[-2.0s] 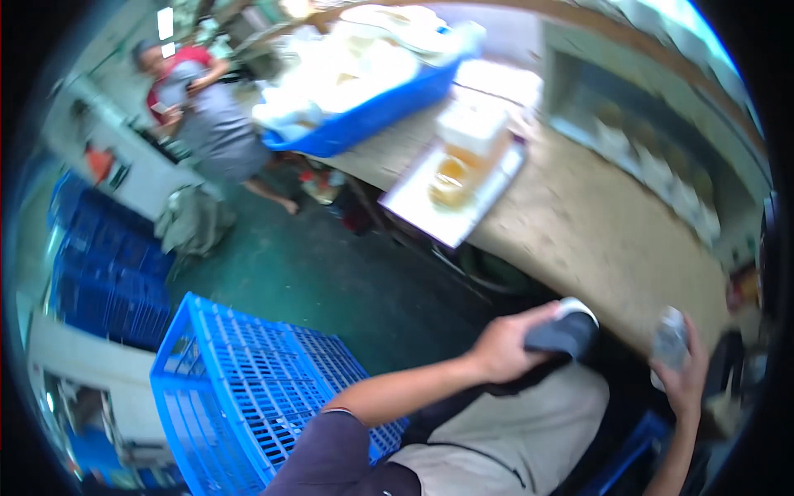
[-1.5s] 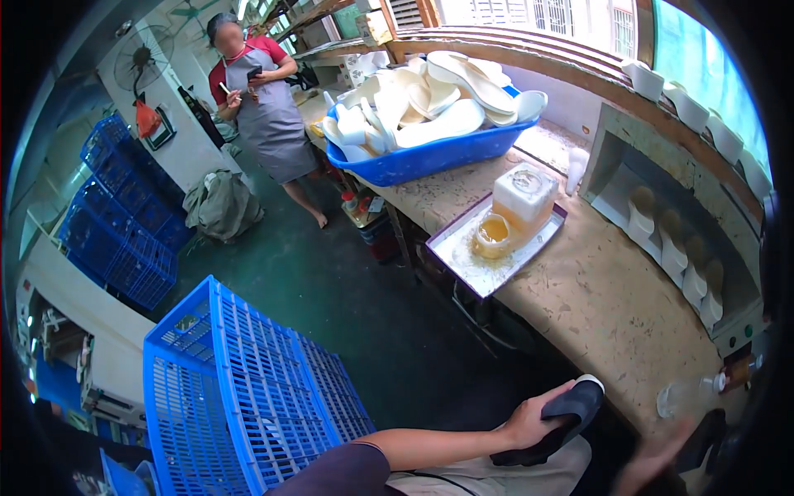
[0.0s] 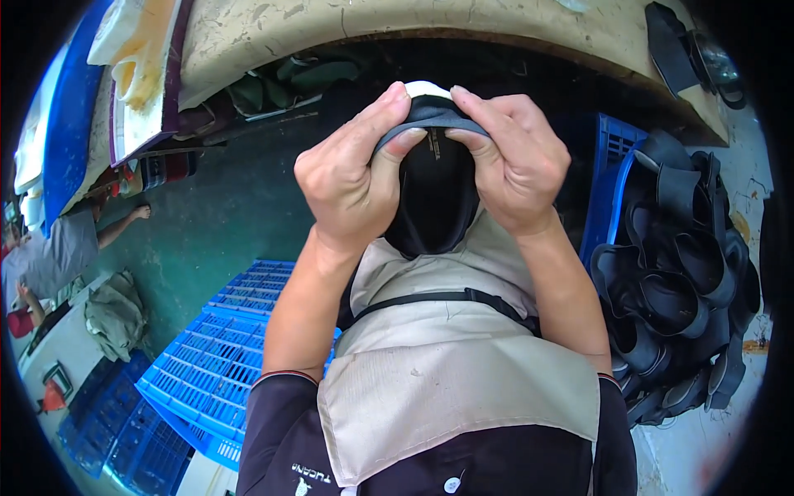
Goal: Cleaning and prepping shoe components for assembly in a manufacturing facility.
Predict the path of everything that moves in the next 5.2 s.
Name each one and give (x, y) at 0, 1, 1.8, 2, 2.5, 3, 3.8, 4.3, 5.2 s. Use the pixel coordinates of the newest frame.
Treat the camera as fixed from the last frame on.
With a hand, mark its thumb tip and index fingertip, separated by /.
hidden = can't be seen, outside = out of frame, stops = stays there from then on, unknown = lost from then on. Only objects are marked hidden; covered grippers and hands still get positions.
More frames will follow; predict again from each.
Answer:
black sandal with white wedge sole: (432, 174) (548, 205) (449, 224) (444, 213) (428, 203) (346, 237) (266, 341) (248, 443) hidden
left hand: (407, 139)/(409, 107) (527, 199)/(530, 179) (409, 159)/(426, 153) (428, 166)/(410, 127) (431, 243)/(392, 154) (330, 113)/(315, 141) (92, 176)/(136, 203) (129, 487)/(144, 452) unknown
right hand: (449, 136)/(455, 104) (586, 206)/(562, 190) (481, 155)/(470, 169) (456, 116)/(453, 132) (378, 108)/(380, 109) (353, 265)/(340, 69) (309, 186)/(282, 152) (262, 311)/(235, 298) (719, 80)/outside

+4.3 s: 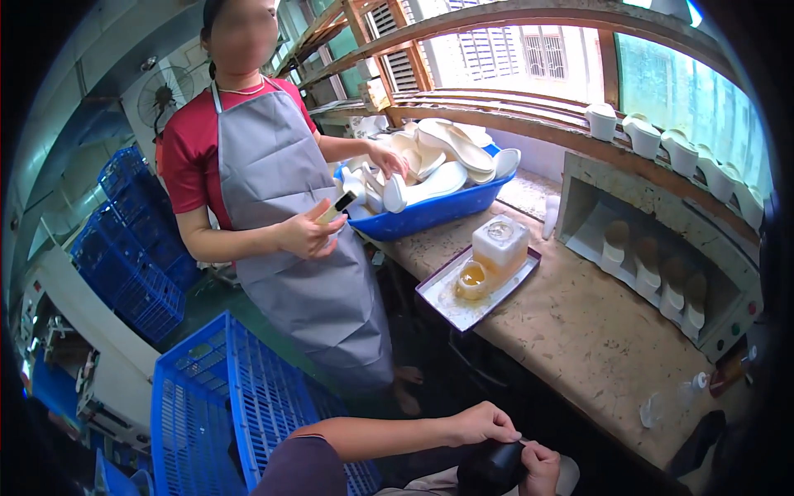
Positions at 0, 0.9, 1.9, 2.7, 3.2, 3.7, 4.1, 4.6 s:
black sandal with white wedge sole: (493, 466) (572, 388) (540, 447) (538, 452) (536, 453) (537, 465) (537, 480) (535, 477)
left hand: (513, 441)/(512, 442) (557, 379)/(561, 351) (546, 421)/(561, 414) (555, 421)/(554, 427) (550, 420)/(550, 427) (548, 428)/(548, 439) (545, 440)/(548, 452) (541, 435)/(550, 448)
right hand: (524, 449)/(518, 443) (598, 443)/(593, 426) (558, 429)/(566, 418) (566, 427)/(562, 427) (562, 420)/(558, 432) (557, 428)/(551, 445) (560, 447)/(552, 465) (556, 453)/(546, 470)

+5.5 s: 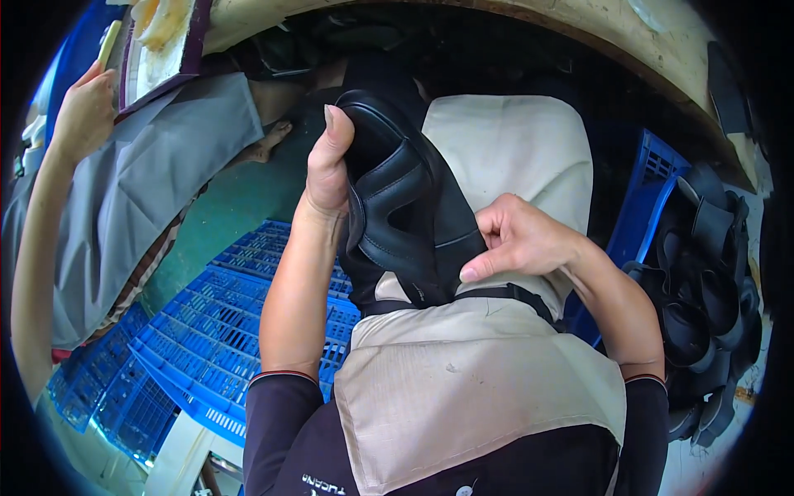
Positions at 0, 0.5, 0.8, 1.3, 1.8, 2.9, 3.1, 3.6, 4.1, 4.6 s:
black sandal with white wedge sole: (403, 205) (373, 210) (352, 207) (287, 198) hidden (684, 198) (624, 130) (523, 138) (524, 165) (533, 168)
left hand: (319, 104)/(384, 117) (254, 145)/(332, 144) (232, 152)/(295, 144) (152, 160)/(252, 128) unknown
right hand: (466, 281)/(498, 264) (420, 240)/(450, 222) (368, 163)/(406, 192) (306, 116)/(348, 166) unknown

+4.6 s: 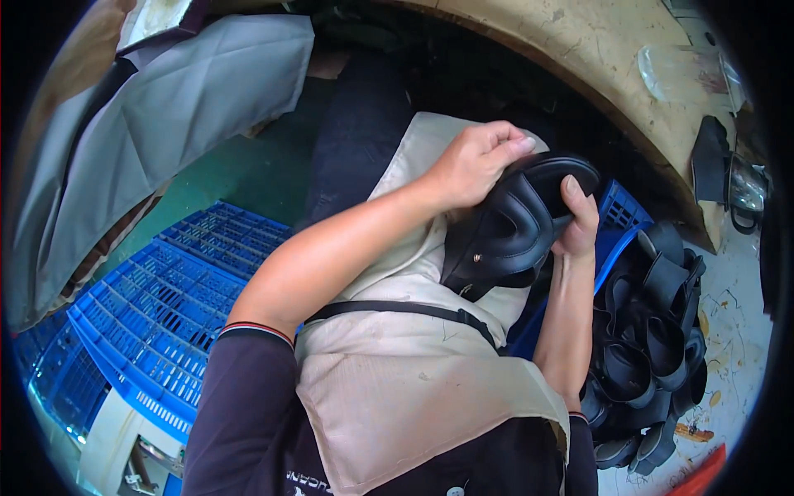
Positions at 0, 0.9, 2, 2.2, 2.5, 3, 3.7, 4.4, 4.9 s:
black sandal with white wedge sole: (515, 226) (510, 224) outside outside outside outside (650, 216) (426, 159) (387, 165)
left hand: (518, 139)/(521, 159) (475, 177)/(452, 198) unknown
right hand: (569, 178)/(541, 165) (584, 192)/(548, 176) unknown

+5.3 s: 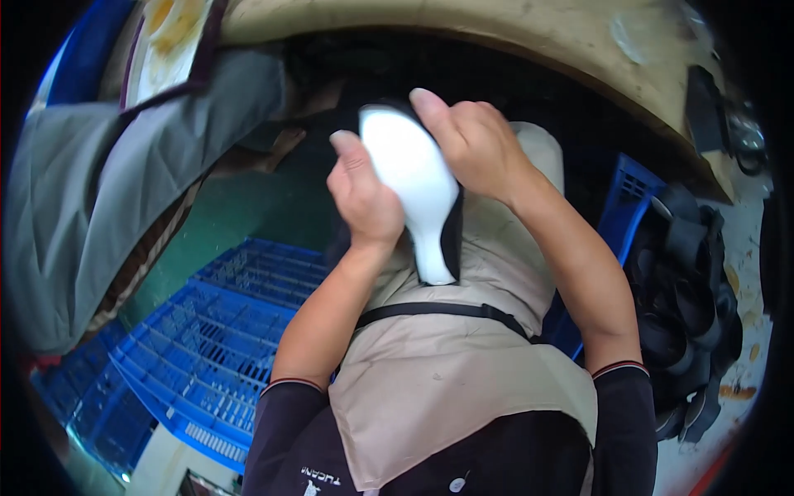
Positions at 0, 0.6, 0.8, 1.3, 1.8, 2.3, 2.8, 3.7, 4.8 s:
black sandal with white wedge sole: (416, 192) (475, 182) (509, 216) (520, 249) (509, 162) (453, 207) (439, 208) (478, 193) (435, 200)
left hand: (337, 141)/(394, 144) (398, 132)/(437, 150) (447, 154)/(478, 173) (477, 180)/(433, 226) (378, 172)/(403, 126) (443, 213)/(428, 111) (428, 221)/(413, 126) (452, 170)/(459, 91) (413, 155)/(410, 104)
right hand: (415, 133)/(425, 134) (494, 195)/(512, 119) (517, 181)/(496, 88) (544, 184)/(501, 168) (604, 88)/(570, 59) (468, 154)/(442, 139) (446, 220)/(449, 163) (492, 153)/(452, 83) (435, 169)/(436, 116)

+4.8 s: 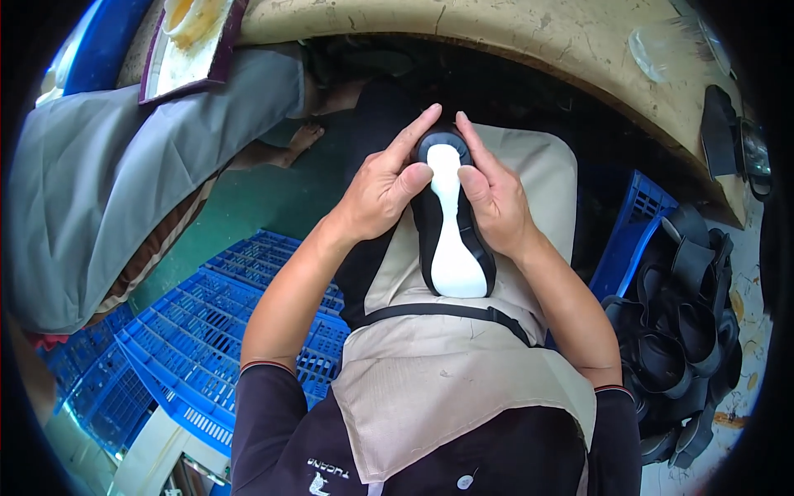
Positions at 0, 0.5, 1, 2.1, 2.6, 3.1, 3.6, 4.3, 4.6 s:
black sandal with white wedge sole: (449, 217) (459, 215) (429, 202) (490, 146) (447, 200) (415, 207) (416, 207) hidden hidden
left hand: (431, 171)/(431, 117) (453, 190)/(438, 138) (397, 194)/(364, 130) (467, 191)/(458, 135) (442, 221)/(449, 168) (433, 228)/(417, 170) (377, 171)/(346, 146) (331, 169)/(338, 158) (340, 151)/(350, 136)
right hand: (452, 186)/(456, 132) (474, 236)/(472, 191) (481, 248)/(483, 216) (530, 148)/(508, 134) (478, 208)/(465, 194) (431, 224)/(441, 209) (443, 249)/(452, 223) unknown

